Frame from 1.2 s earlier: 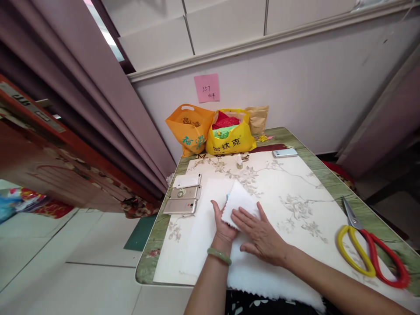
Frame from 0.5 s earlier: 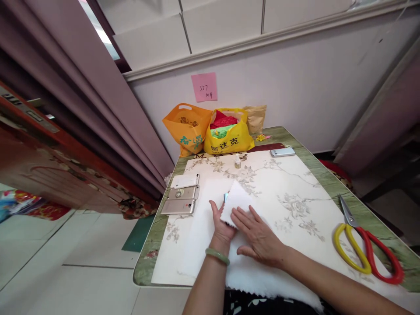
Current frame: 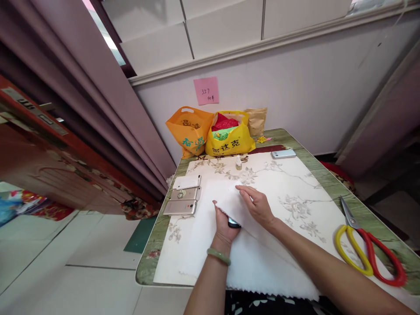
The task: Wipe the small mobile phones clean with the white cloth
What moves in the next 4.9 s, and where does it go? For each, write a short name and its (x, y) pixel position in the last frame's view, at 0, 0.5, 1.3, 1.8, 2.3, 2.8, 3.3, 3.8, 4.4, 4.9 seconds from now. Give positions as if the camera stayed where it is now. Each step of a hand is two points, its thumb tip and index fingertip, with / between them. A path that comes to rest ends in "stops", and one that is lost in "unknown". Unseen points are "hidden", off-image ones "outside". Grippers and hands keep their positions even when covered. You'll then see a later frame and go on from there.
white cloth: (259, 247) (251, 254) (255, 251) (255, 250) (251, 250) (250, 246) (251, 250) (255, 255) (257, 247) (257, 253)
small dark mobile phone: (233, 220) (233, 220) (232, 218) (232, 222) (232, 220) (232, 217) (234, 220) (231, 212) stops
left hand: (220, 199)/(234, 192) (218, 203)/(229, 194) (215, 200)/(233, 192) (215, 202)/(231, 194) (217, 207)/(224, 195) (216, 199)/(231, 191) (213, 201)/(235, 194) (213, 203)/(232, 195) (214, 202)/(229, 194) (216, 201)/(233, 193)
right hand: (240, 194)/(233, 189) (219, 217)/(217, 199) (223, 192)/(224, 182) (228, 209)/(222, 192) (213, 222)/(207, 204) (212, 196)/(214, 185) (217, 197)/(219, 182) (236, 215)/(234, 197) (261, 209)/(261, 213) (240, 215)/(242, 211)

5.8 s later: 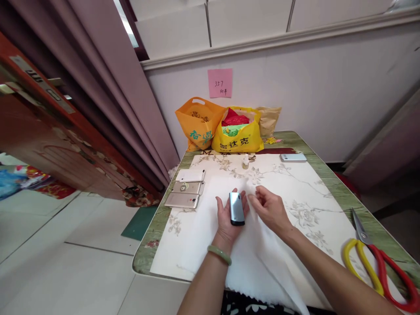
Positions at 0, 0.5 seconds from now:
white cloth: (257, 252) (248, 255)
right hand: (249, 198)/(251, 204) (224, 199)/(226, 186)

